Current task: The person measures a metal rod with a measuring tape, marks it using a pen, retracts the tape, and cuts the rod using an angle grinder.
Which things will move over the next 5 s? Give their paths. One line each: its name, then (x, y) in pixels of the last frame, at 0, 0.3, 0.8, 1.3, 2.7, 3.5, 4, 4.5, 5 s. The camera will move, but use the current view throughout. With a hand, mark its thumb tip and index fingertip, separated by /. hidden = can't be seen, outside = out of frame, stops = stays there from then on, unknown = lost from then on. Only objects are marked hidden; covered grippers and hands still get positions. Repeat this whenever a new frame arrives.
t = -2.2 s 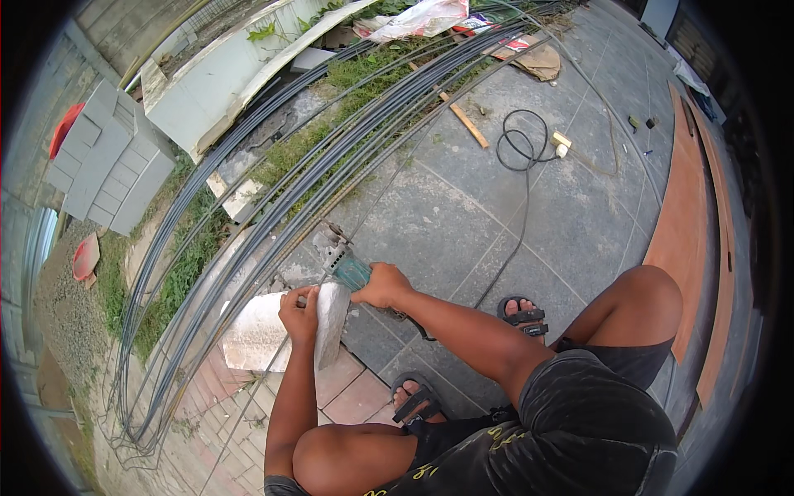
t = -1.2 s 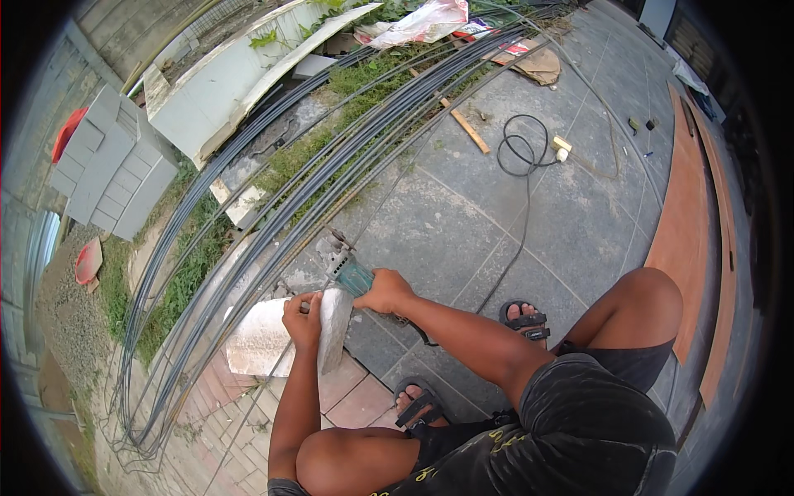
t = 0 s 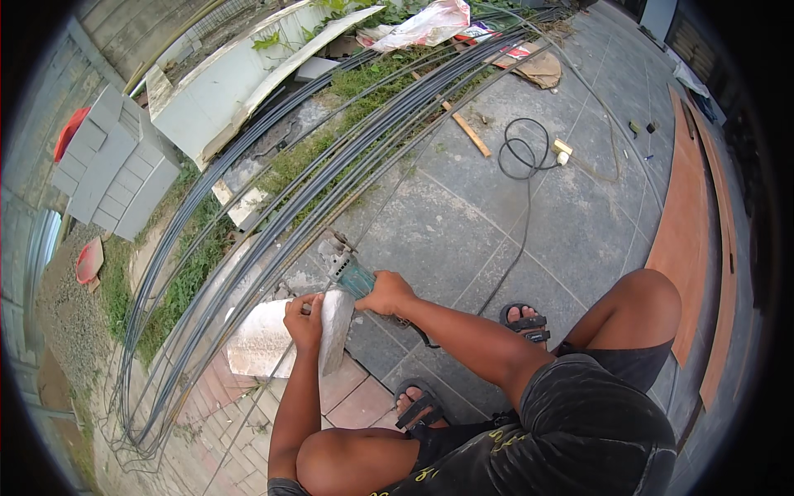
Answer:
teal angle grinder: (352, 275) (353, 274) hidden hidden hidden hidden (352, 276) (400, 163) (569, 99)
left hand: (321, 296)/(315, 296) (320, 296)/(316, 297) (321, 296)/(315, 296) (321, 296)/(315, 296) (321, 296)/(315, 296) (320, 296)/(315, 297) (320, 296)/(315, 297) (322, 296)/(316, 296) (405, 204)/(392, 179)

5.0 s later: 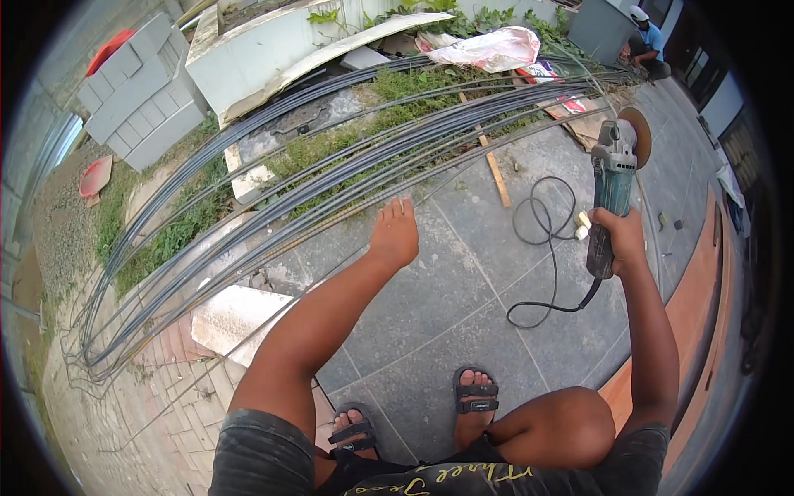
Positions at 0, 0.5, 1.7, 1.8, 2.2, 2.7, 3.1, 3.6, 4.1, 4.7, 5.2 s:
teal angle grinder: (614, 186) (612, 217) (628, 223) (627, 223) (627, 224) (656, 236) (670, 248) (653, 243) (626, 215) (602, 198) (585, 199)
long metal rod: (254, 332) (254, 332) (216, 323) (206, 306) (193, 283) (296, 263) (297, 252) (297, 252) (297, 252) (223, 330) (224, 328)
short metal rod piece: (428, 197) (416, 210) (428, 222) (421, 206) (420, 168) (500, 130) (489, 230) (469, 248) (370, 241) (274, 271) (274, 272)
left hand: (408, 232)/(403, 202) (431, 207)/(433, 187) (459, 230)/(461, 224) (453, 222)/(453, 222) (469, 187)/(481, 181) (495, 157)/(494, 142) (496, 233)/(499, 225) (478, 247)/(480, 240) (317, 283)/(316, 276) (257, 305)/(254, 301) (254, 303)/(252, 297)
right hand: (593, 213)/(597, 211) (592, 240)/(595, 240) (610, 242)/(606, 235) (610, 240)/(606, 233) (611, 243)/(607, 238) (637, 255)/(631, 240) (650, 262)/(646, 248) (636, 257)/(630, 245) (611, 228)/(601, 219) (587, 218)/(577, 207) (569, 224)/(561, 212)

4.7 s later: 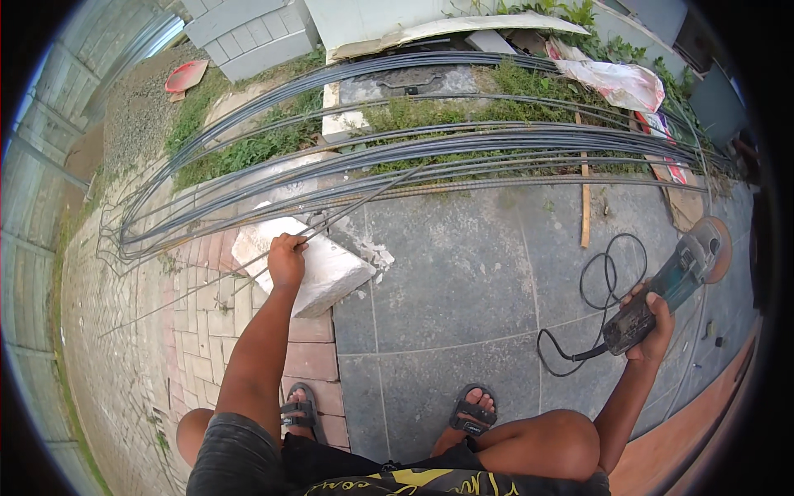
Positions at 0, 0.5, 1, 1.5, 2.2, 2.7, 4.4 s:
teal angle grinder: (674, 283) (659, 276) (634, 281) (620, 288) (633, 311) (644, 317) (594, 309)
long metal rod: (261, 257) (263, 255) (266, 255) (260, 261) (325, 254) (325, 256) (377, 230)
short metal rod piece: (333, 218) (332, 219) (335, 217) (319, 225) (441, 209) (480, 198) (514, 180)
left hand: (303, 245)/(303, 240) (302, 241)/(302, 236) (303, 238)/(300, 233) (304, 237)/(302, 234) (445, 208)/(445, 206) (488, 203)/(490, 195) (499, 187)/(482, 191)
right hand: (652, 296)/(647, 279) (635, 295)/(632, 278) (606, 308)/(604, 288) (589, 320)/(587, 300) (600, 341)/(598, 319) (621, 342)/(621, 319) (567, 336)/(571, 327)

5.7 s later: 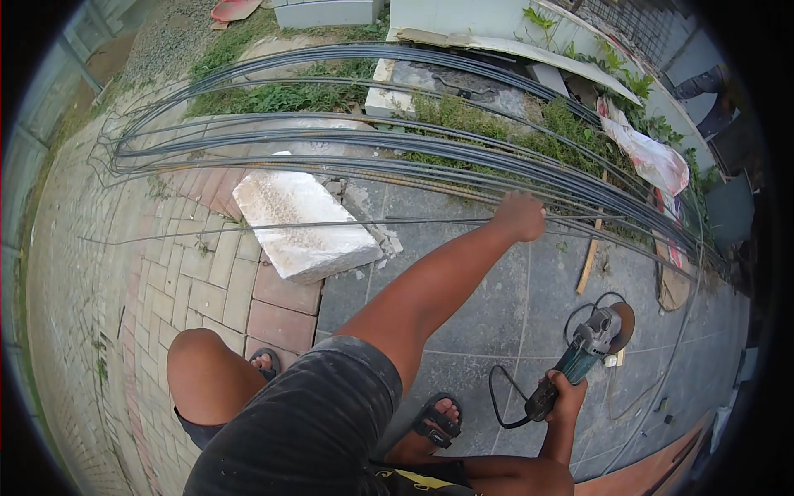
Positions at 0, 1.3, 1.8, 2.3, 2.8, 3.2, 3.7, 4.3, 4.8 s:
teal angle grinder: (579, 357) (459, 302) (417, 255) (411, 249) (412, 251) (414, 250) stops
long metal rod: (325, 224) (306, 231) (290, 229) (290, 227) (296, 228) stops
short metal rod piece: (527, 218) (497, 226) stops
left hand: (535, 214)/(532, 206) (365, 233)/(364, 231) (357, 230)/(371, 224) (358, 227)/(371, 221) (361, 228)/(373, 223) stops
right hand: (555, 373)/(559, 372) (426, 320)/(453, 317) (394, 279)/(427, 277) (387, 274)/(419, 273) (389, 273)/(423, 273) (391, 272)/(428, 270) stops

